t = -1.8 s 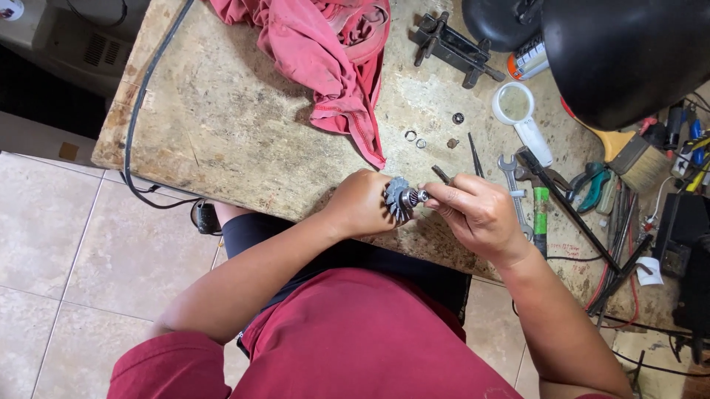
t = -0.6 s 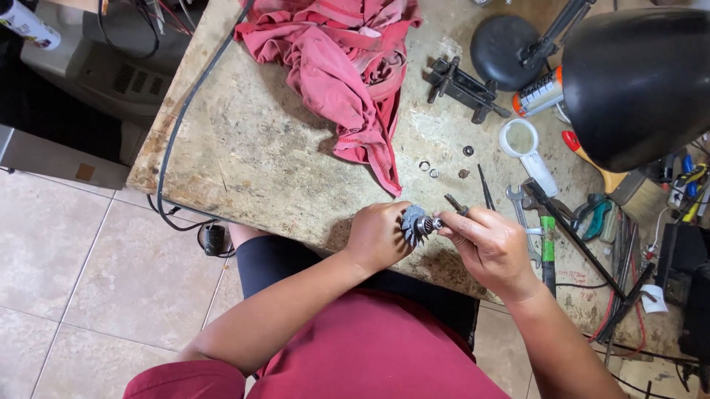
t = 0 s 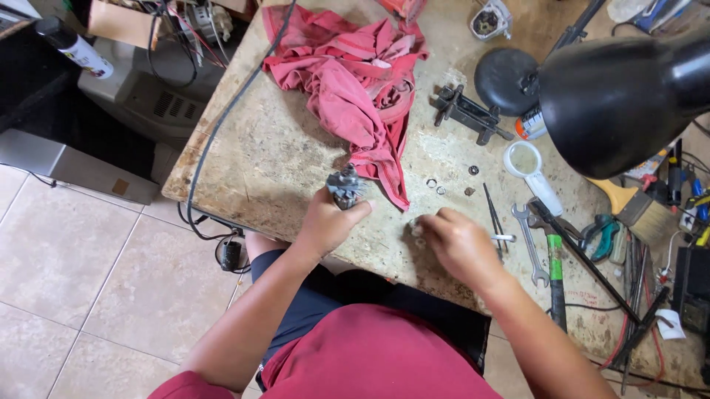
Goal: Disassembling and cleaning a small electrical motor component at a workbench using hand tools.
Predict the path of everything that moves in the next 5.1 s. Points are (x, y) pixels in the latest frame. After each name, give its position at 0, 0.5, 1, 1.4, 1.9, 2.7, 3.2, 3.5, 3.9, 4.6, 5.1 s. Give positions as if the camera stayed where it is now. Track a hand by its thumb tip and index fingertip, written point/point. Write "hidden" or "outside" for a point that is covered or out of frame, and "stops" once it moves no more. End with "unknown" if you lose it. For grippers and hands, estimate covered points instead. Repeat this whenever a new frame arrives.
motor armature with fan: (345, 191) (293, 158) (339, 139) (350, 140) (354, 141) (366, 136) (364, 120) (354, 122) (340, 131) (372, 169) (360, 175)
red cloth rag: (353, 94) (339, 82) (345, 104) (352, 105) (351, 103) (363, 93) (364, 78) (373, 86) (371, 88) (357, 99) (343, 94)
long silver wrench: (464, 232) (433, 223) (433, 223) (433, 223) (433, 223) (433, 223) (433, 223) (433, 223) (433, 223) (449, 191) (423, 174)
small metal pinion gear: (349, 172) (284, 118) (331, 104) (348, 115) (360, 122) (365, 109) (363, 91) (352, 99) (348, 113) (395, 163) (385, 167)
left hand: (368, 207)/(359, 204) (305, 160)/(297, 153) (350, 151)/(338, 135) (350, 157)/(345, 141) (352, 160)/(345, 149) (363, 157)/(344, 130) (372, 166)/(355, 142) (342, 142)/(346, 141) (361, 152)/(329, 121) (361, 189)/(366, 168) (375, 192)/(362, 183)
right hand: (424, 227)/(420, 220) (360, 120)/(370, 117) (346, 170)/(344, 153) (346, 162)/(348, 139) (354, 159)/(368, 125) (376, 166)/(370, 132) (349, 142)/(377, 121) (362, 160)/(371, 141) (345, 183)/(365, 143) (438, 195)/(437, 175) (405, 169)/(397, 158)

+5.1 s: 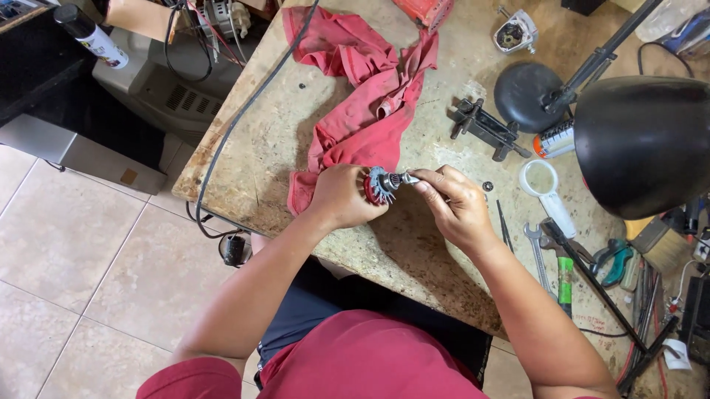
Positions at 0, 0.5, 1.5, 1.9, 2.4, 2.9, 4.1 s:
motor armature with fan: (373, 186) (374, 189) (375, 188) (369, 186) (366, 175) (355, 170) (423, 227)
red cloth rag: (364, 109) (359, 113) (363, 121) (360, 133) (357, 135) (362, 94) (383, 140)
long silver wrench: (438, 191) (434, 195) (429, 198) (432, 190) (423, 170) (408, 117) (537, 244)
small metal pinion gear: (398, 180) (399, 182) (398, 180) (391, 178) (388, 168) (364, 161) (442, 232)
left hand: (387, 204)/(374, 194) (385, 206)/(373, 197) (372, 192)/(369, 182) (374, 197)/(362, 189) (371, 180)/(365, 184) (370, 191)/(363, 185) (419, 208)/(416, 209)
right hand: (419, 184)/(412, 172) (413, 184)/(407, 176) (406, 176)/(402, 181) (400, 170)/(400, 175) (404, 163)/(402, 173) (379, 139)/(375, 141) (449, 232)/(446, 232)

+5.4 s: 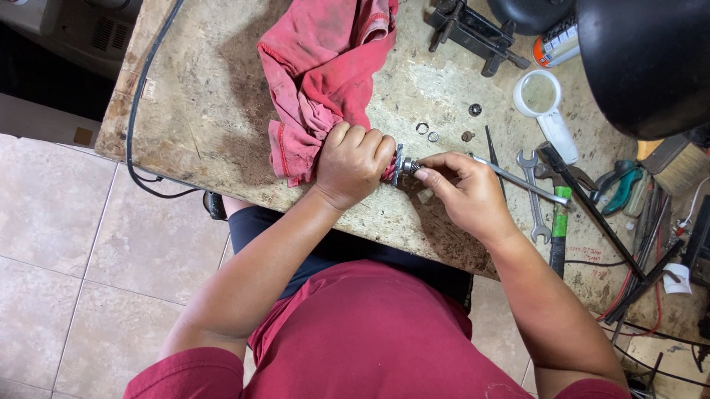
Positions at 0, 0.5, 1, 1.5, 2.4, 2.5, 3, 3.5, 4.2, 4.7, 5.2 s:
motor armature with fan: (393, 165) (393, 164) (392, 163) (391, 161) (391, 161) (391, 161) (391, 160) (390, 161) (388, 159) (389, 160) (366, 163)
red cloth rag: (322, 72) (321, 72) (320, 73) (322, 66) (323, 64) (322, 66) (321, 68) (320, 74) (318, 72) (318, 70) (321, 40)
long silver wrench: (494, 170) (520, 182) stops
small shaft nut: (418, 166) (421, 166) (425, 166) (453, 118) (447, 116) stops
small metal pinion gear: (414, 166) (414, 166) (415, 166) (414, 163) (414, 162) (414, 163) (415, 163) (416, 162) (427, 160) (463, 176) (434, 137)
left hand: (385, 142)/(381, 144) (384, 141)/(382, 143) (384, 141)/(381, 144) (381, 140)/(380, 143) (378, 140)/(378, 141) (378, 139)/(379, 142) (378, 140)/(377, 142) (380, 138)/(377, 141) (379, 137)/(377, 139) (379, 138)/(377, 140) (380, 140)/(365, 144)
right hand: (421, 169)/(422, 162) (424, 167)/(425, 161) (425, 168)/(428, 157) (459, 126)/(457, 103) (415, 167)/(415, 156) (415, 168)/(418, 159) (415, 170)/(416, 158) (411, 169)/(413, 154) (422, 165)/(426, 155) (462, 179)/(460, 166) (436, 151)/(442, 134)

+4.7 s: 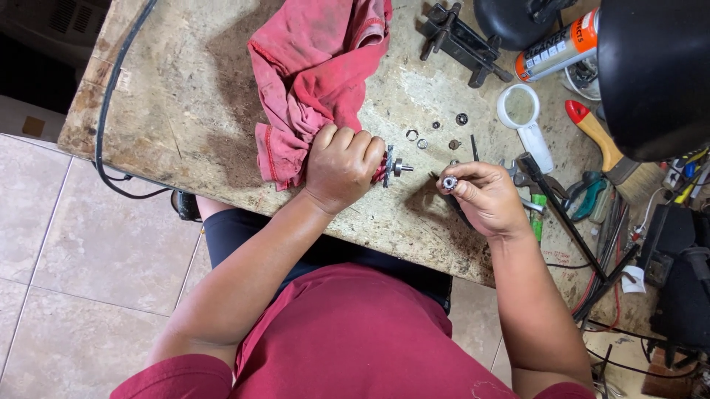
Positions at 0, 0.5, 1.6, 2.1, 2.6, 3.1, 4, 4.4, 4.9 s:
motor armature with fan: (383, 166) (365, 170) (369, 174) (371, 176) (321, 131) (298, 94) (312, 68) (355, 144) (381, 173)
red cloth rag: (314, 72) (324, 43) (325, 53) (325, 56) (328, 16) (313, 1) (323, 21) (369, 26) (376, 38)
small metal pinion gear: (449, 183) (423, 144) (425, 149) stops
left hand: (374, 144)/(370, 145) (380, 147)/(364, 151) (369, 172)/(365, 159) (367, 180)/(370, 157) (351, 153)/(344, 134) (341, 107)/(316, 104) (341, 82)/(322, 89) (388, 141)/(378, 134) (414, 169)/(395, 162)
right hand: (451, 186)/(448, 174) (428, 159)/(434, 142) (386, 189)/(393, 164) (387, 188)/(396, 166) (373, 103)/(373, 69) (341, 91)/(339, 87) (354, 150)/(352, 138) (544, 217)/(559, 205) (560, 216)/(564, 209)

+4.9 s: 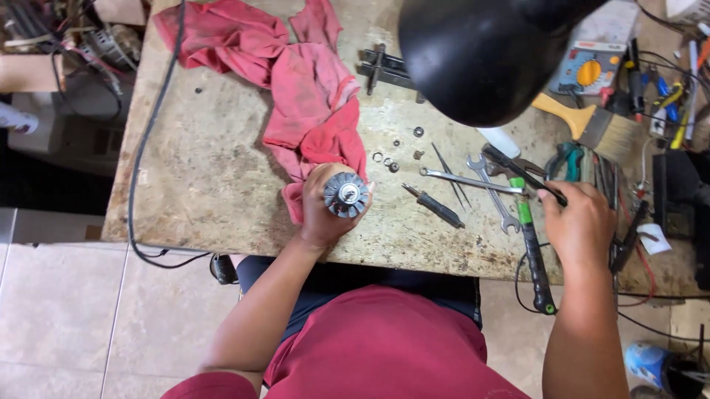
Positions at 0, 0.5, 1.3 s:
red cloth rag: (307, 94) (308, 94) (291, 107)
black T-handle socket wrench: (551, 192) (563, 194) (574, 197)
right hand: (544, 193)/(548, 185) (582, 193)/(560, 194) (668, 210)/(640, 181)

